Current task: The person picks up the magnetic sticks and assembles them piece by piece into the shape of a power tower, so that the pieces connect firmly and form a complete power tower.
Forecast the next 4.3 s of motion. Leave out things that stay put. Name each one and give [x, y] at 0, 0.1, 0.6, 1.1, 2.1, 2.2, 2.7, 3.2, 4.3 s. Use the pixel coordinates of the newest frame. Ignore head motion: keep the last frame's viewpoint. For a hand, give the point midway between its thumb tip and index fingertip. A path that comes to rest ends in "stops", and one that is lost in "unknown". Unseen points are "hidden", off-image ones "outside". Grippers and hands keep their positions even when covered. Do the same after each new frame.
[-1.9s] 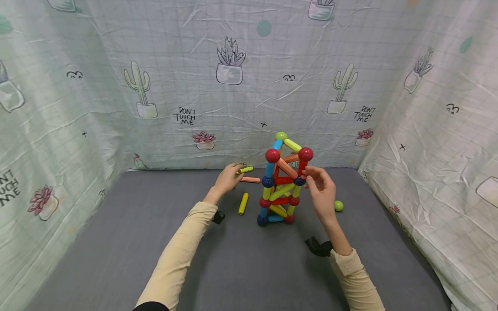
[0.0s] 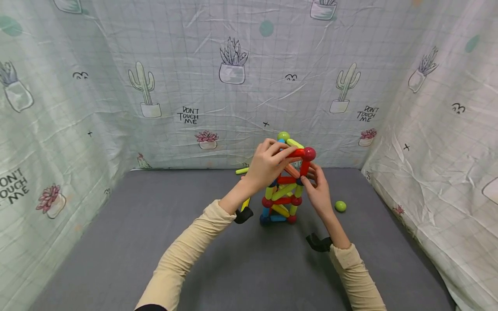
yellow magnetic stick: [245, 205] [245, 205] [245, 205] [245, 205] [248, 197] [248, 197] [254, 145] [280, 118] [288, 115]
left hand: [293, 155] [295, 155] [293, 156] [281, 159] [247, 200] [244, 198] [253, 145] [277, 112] [249, 169]

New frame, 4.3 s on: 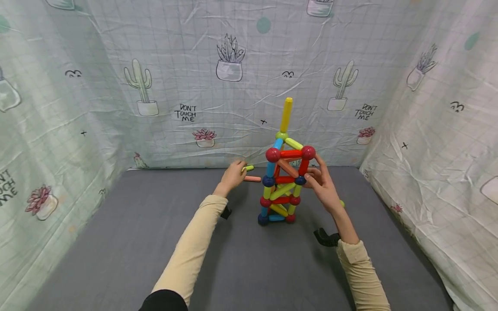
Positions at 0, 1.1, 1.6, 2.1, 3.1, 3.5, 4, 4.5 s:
salmon orange magnetic stick: [252, 179] [249, 183] [243, 171] [265, 123] [314, 127] stops
left hand: [246, 168] [242, 184] [242, 173] [268, 125] [313, 129] [281, 125] [239, 148] [237, 167]

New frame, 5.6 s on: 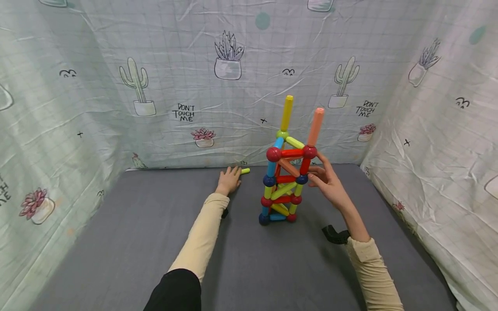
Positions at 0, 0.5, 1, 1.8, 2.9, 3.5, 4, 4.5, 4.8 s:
lime green magnetic stick: [244, 171] [240, 176] [244, 165] [277, 129] stops
lime green magnetic ball: hidden hidden hidden hidden [340, 204] [337, 202] [337, 155] [313, 84] [295, 84]
left hand: [240, 175] [235, 177] [242, 166] [276, 132] [276, 129] unknown
right hand: [312, 162] [312, 163] [311, 163] [312, 163] [339, 184] [332, 204] [333, 156] [310, 86] [293, 84]

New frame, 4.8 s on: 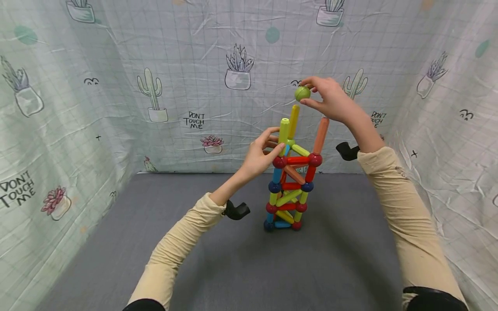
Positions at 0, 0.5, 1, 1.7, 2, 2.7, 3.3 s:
salmon orange magnetic stick: [321, 136] [321, 136] [321, 136] [321, 136] [321, 137] [314, 137] [310, 138]
lime green magnetic ball: [303, 94] [299, 99] [295, 109] [296, 111] [296, 111] [303, 113] [305, 113]
left hand: [283, 137] [283, 137] [285, 136] [288, 137] [284, 119] [300, 108] [301, 109]
right hand: [300, 94] [297, 98] [295, 108] [302, 110] [325, 119] [315, 129] [308, 130]

